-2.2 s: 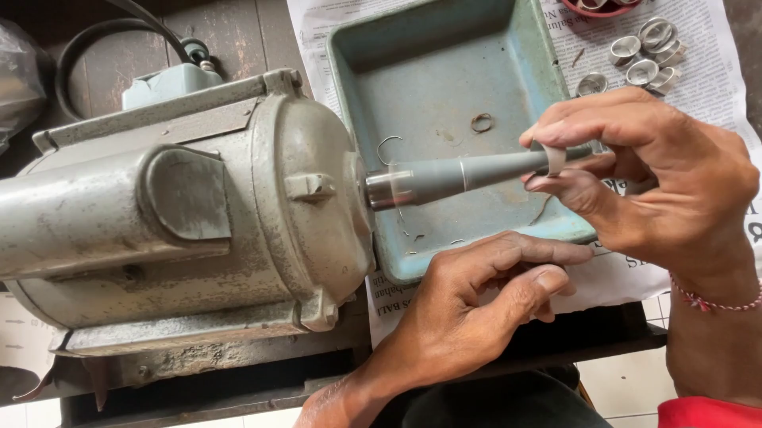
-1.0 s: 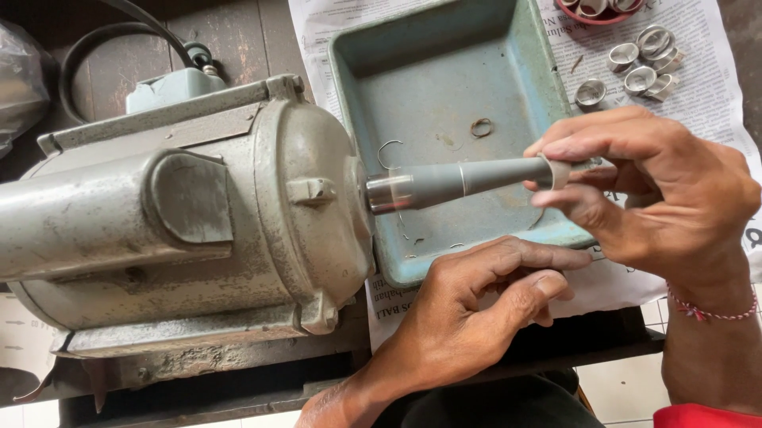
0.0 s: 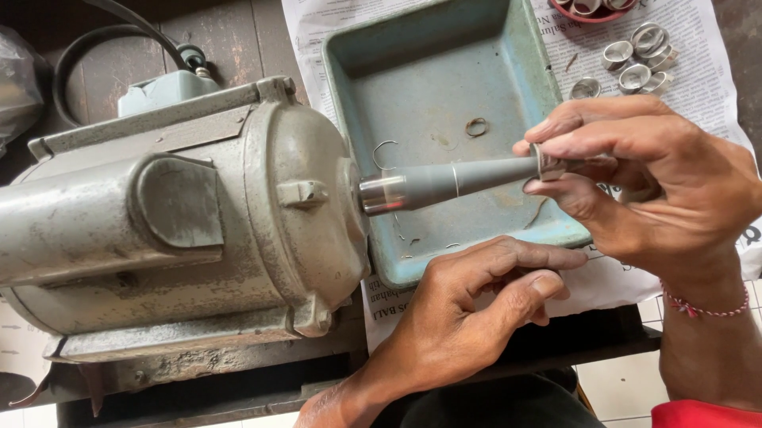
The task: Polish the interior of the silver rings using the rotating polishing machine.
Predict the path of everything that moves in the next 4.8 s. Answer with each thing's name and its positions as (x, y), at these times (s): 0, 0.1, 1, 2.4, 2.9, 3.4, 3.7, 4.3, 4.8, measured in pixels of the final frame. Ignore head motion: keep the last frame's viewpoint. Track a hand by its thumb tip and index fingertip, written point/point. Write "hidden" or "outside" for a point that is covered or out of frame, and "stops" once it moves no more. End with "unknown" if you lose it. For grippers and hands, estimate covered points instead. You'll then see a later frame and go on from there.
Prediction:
silver ring: (548, 162) (549, 164) (625, 154) (686, 102) hidden hidden hidden hidden hidden
silver ring: hidden hidden hidden hidden hidden hidden (595, 3) (601, 119) (591, 143)
left hand: (550, 278)/(582, 259) (552, 278)/(581, 259) (547, 275)/(577, 260) (550, 279)/(581, 260) (544, 288)/(575, 270) (544, 303)/(576, 288) (548, 305)/(578, 289) (547, 285)/(576, 267) (546, 279)/(575, 263)
right hand: (531, 175)/(555, 153) (531, 185)/(555, 156) (618, 176)/(657, 135) (676, 102)/(703, 115) unknown

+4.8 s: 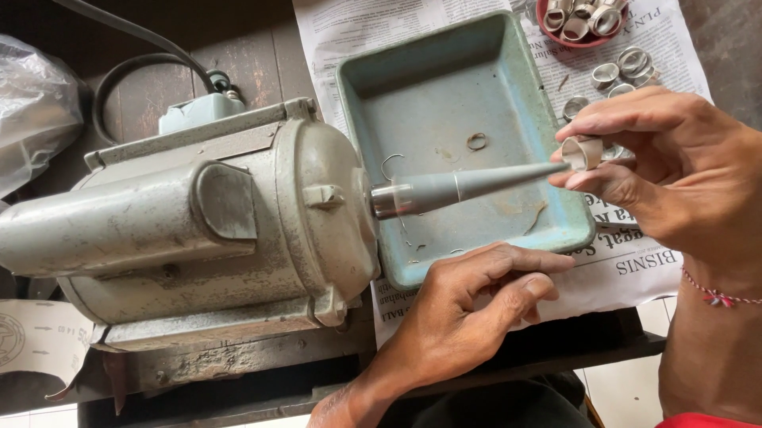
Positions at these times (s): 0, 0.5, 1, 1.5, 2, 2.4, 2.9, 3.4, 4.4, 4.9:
silver ring: (582, 152) (524, 182) (512, 187) (505, 204) (508, 210) (508, 206) (507, 206) (507, 204) (512, 210) (509, 211)
left hand: (542, 280)/(570, 265) (530, 272)/(557, 259) (519, 263)/(538, 241) (521, 255)/(535, 228) (533, 256)/(547, 229) (522, 256)/(541, 224) (517, 256)/(534, 225) (515, 257)/(532, 222) (513, 254)/(530, 223) (513, 253)/(532, 229)
right hand: (571, 188)/(590, 129) (511, 196)/(522, 160) (503, 205)/(512, 167) (507, 224)/(504, 185) (511, 240)/(507, 189) (512, 236)/(507, 183) (508, 241)/(506, 183) (508, 237)/(502, 189) (504, 232)/(514, 190) (502, 225)/(512, 194)

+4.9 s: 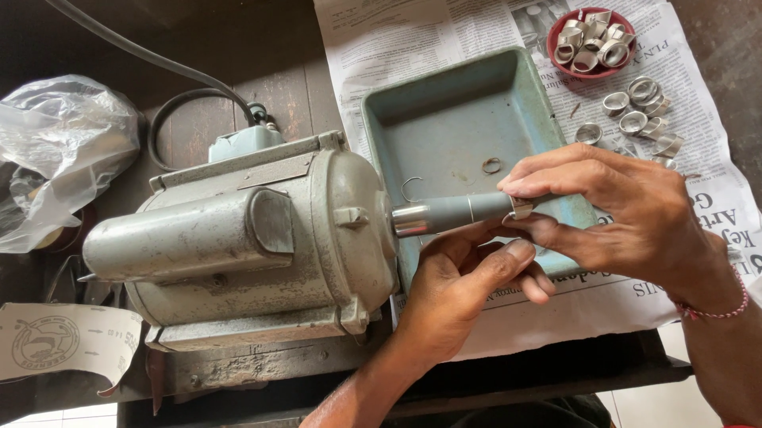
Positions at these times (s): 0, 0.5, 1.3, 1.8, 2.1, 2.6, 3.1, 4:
left hand: (525, 245)/(543, 225) (524, 246)/(543, 228) (522, 245)/(541, 221) (524, 246)/(539, 224) (524, 245)/(539, 224) (522, 244)/(537, 207) stops
right hand: (514, 221)/(522, 191) (513, 218)/(517, 188) (510, 222)/(510, 181) (513, 227)/(511, 179) (513, 226)/(512, 180) (513, 225)/(511, 180) (514, 224)/(509, 183) (517, 221)/(509, 188)

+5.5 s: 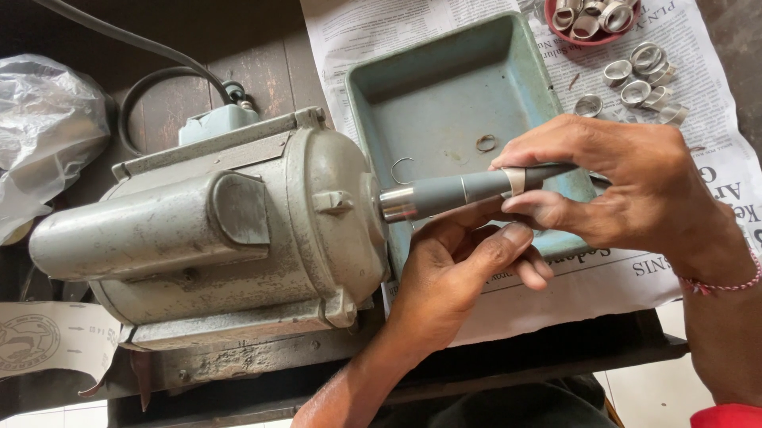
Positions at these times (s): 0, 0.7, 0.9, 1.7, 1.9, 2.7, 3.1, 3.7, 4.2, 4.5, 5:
left hand: (521, 227)/(540, 207) (524, 227)/(544, 210) (525, 227)/(544, 207) (522, 230)/(539, 197) (521, 232)/(538, 199) (521, 234)/(533, 187) (519, 231)/(534, 193) stops
right hand: (513, 210)/(507, 161) (514, 204)/(507, 166) (514, 202)/(505, 167) (516, 205)/(512, 166) (515, 204)/(515, 161) (507, 206)/(519, 156) (505, 198)/(521, 154) (507, 193)/(526, 156) (512, 183)/(530, 156) stops

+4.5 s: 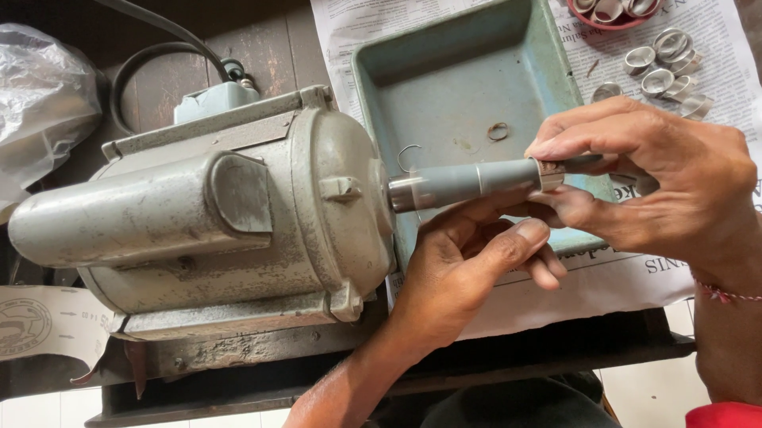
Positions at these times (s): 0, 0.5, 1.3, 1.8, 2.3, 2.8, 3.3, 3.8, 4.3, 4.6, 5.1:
silver ring: (550, 174) (551, 173) (546, 176) (558, 171) (553, 170) (548, 171) (536, 169) (604, 141) (623, 128) (612, 132) (557, 164)
right hand: (531, 186)/(550, 150) (531, 180)/(551, 147) (537, 183)/(556, 163) (550, 186)/(575, 153) (553, 191)/(556, 153) (540, 186)/(553, 147) (529, 177)/(540, 144) (601, 153)/(619, 119) (647, 136)/(645, 102) (587, 183)/(598, 114) (560, 181)/(559, 137)

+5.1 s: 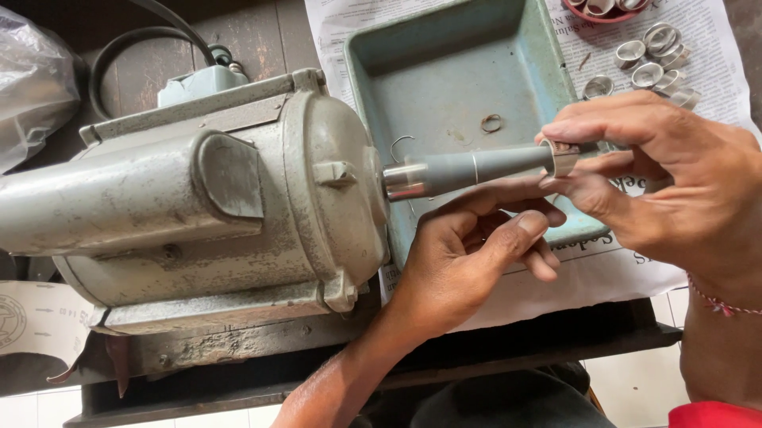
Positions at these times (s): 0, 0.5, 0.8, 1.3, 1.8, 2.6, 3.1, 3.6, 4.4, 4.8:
silver ring: (561, 157) (538, 158) (539, 161) (540, 165) (547, 163) (547, 163) (546, 168) (548, 168) (587, 160) (570, 166)
right hand: (564, 174)/(563, 130) (535, 169)/(546, 128) (532, 179)/(543, 135) (534, 184)/(548, 137) (534, 183)/(553, 137) (539, 171)/(558, 147) (539, 169)/(561, 148) (536, 177)/(559, 149) (569, 171)/(601, 137) (562, 175)/(585, 146)

